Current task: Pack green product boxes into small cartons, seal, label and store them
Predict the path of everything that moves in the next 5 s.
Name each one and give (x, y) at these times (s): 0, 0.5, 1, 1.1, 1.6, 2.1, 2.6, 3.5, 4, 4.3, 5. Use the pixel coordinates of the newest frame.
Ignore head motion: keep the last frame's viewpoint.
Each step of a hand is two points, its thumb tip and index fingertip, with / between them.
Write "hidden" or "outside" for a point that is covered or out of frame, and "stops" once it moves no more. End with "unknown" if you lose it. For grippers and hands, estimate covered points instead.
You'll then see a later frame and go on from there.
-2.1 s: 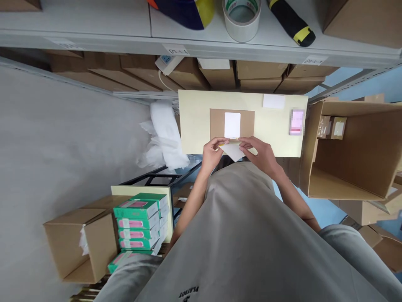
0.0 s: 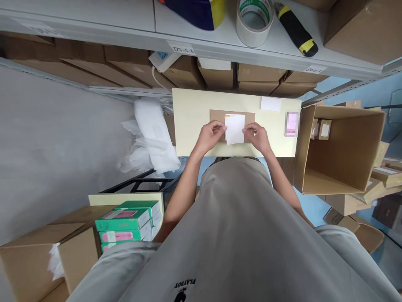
left hand: (228, 126)/(225, 129) (227, 122)/(224, 125) (227, 123)/(225, 126) (227, 123)/(225, 126) (227, 124)/(224, 126) (226, 125)/(224, 126) (224, 125)/(225, 126) (229, 126)/(225, 126) (229, 123)/(225, 125) (227, 121)/(224, 123) (232, 131)/(231, 117)
right hand: (242, 128)/(243, 131) (239, 127)/(241, 130) (239, 127)/(241, 130) (240, 127)/(241, 130) (240, 128)/(240, 130) (240, 128)/(241, 130) (240, 128)/(241, 130) (236, 123)/(239, 129) (236, 119)/(240, 129) (238, 118)/(241, 128) (232, 131)/(233, 119)

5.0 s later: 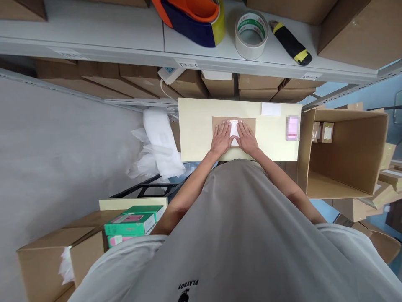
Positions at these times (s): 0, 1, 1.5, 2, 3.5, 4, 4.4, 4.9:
small sealed brown carton: (234, 133) (234, 133) (234, 133) (234, 133) (326, 178) (342, 180) (334, 167) (326, 160)
left hand: (234, 136)/(233, 123) (235, 144)/(236, 132) (233, 149)/(233, 135) (218, 154)/(206, 136) (312, 177)/(311, 166) (337, 178)/(338, 170) (333, 164)/(332, 156) (326, 156)/(325, 150)
right hand: (234, 136)/(235, 124) (236, 135)/(235, 124) (241, 151)/(238, 140) (241, 152)/(251, 143) (346, 192)/(339, 186) (347, 192)/(341, 192) (334, 176)/(329, 182) (325, 167)/(323, 172)

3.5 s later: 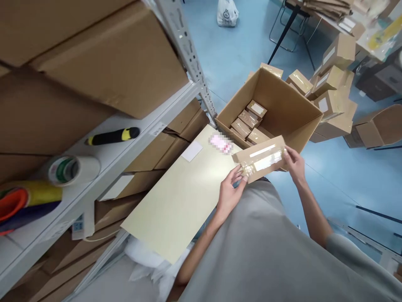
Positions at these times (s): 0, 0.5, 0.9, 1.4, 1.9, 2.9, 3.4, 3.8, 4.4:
small sealed brown carton: (261, 159) (286, 134) (281, 124) (276, 122) (270, 119) hidden hidden hidden hidden
left hand: (246, 177)/(241, 165) (279, 140)/(275, 131) (276, 124)/(271, 118) (271, 120)/(267, 116) unknown
right hand: (284, 152)/(283, 147) (301, 136)/(303, 136) (289, 129)/(295, 133) (281, 126)/(286, 129) (281, 127)/(283, 130) (221, 207)/(215, 191) outside outside outside

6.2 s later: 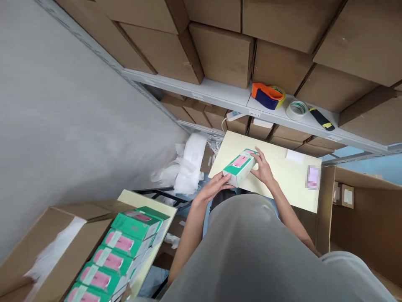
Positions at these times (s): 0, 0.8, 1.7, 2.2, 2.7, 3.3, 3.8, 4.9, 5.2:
green product box: (241, 167) (240, 156) (253, 154) (258, 152) (260, 157) (261, 158) (265, 160) (267, 161) (260, 158)
left hand: (231, 173)/(236, 172) (232, 136)/(237, 131) (250, 152)/(239, 136) (252, 172)/(249, 164) (258, 178)/(247, 166) (260, 178)/(250, 170) (258, 175)/(251, 172) (258, 176)/(257, 172) (257, 177)/(247, 168)
right hand: (250, 168)/(248, 155) (246, 167)/(236, 171) (253, 171)/(260, 155) (259, 169)/(262, 154) (264, 145)/(270, 135) (272, 145)/(271, 137) (273, 146)/(274, 138) (276, 149)/(276, 143) (270, 146)/(270, 139)

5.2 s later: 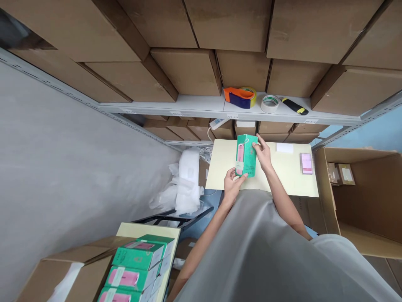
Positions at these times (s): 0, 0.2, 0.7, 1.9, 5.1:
green product box: (246, 155) (246, 156) (250, 156) (246, 157) (222, 152)
left hand: (248, 174)/(237, 168) (249, 175)/(235, 167) (245, 173)/(243, 169) (232, 169)/(235, 170) (207, 191)/(206, 195)
right hand: (251, 142)/(252, 135) (245, 145)/(254, 134) (251, 144)/(254, 134) (258, 139)/(254, 140) (208, 173)/(210, 170)

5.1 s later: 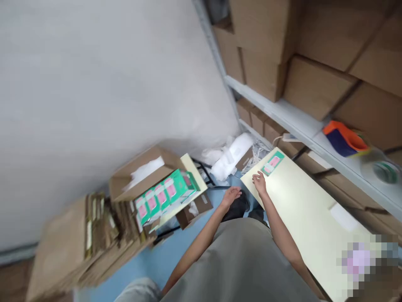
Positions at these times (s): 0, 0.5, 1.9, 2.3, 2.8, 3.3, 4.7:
foldable brown carton blank: (60, 243) (60, 243) (51, 262) (83, 210) (210, 181) (298, 213) (306, 211)
left hand: (242, 187)/(238, 189) (173, 199)/(174, 200) outside/(46, 296) (65, 266)/(73, 257) (180, 200)/(185, 191) (274, 193)/(273, 186) (290, 199)/(292, 195)
right hand: (252, 174)/(254, 171) (193, 199)/(200, 197) outside/(44, 293) (86, 265)/(115, 249) (253, 226)/(265, 214) (329, 255)/(329, 248) (324, 231)/(325, 226)

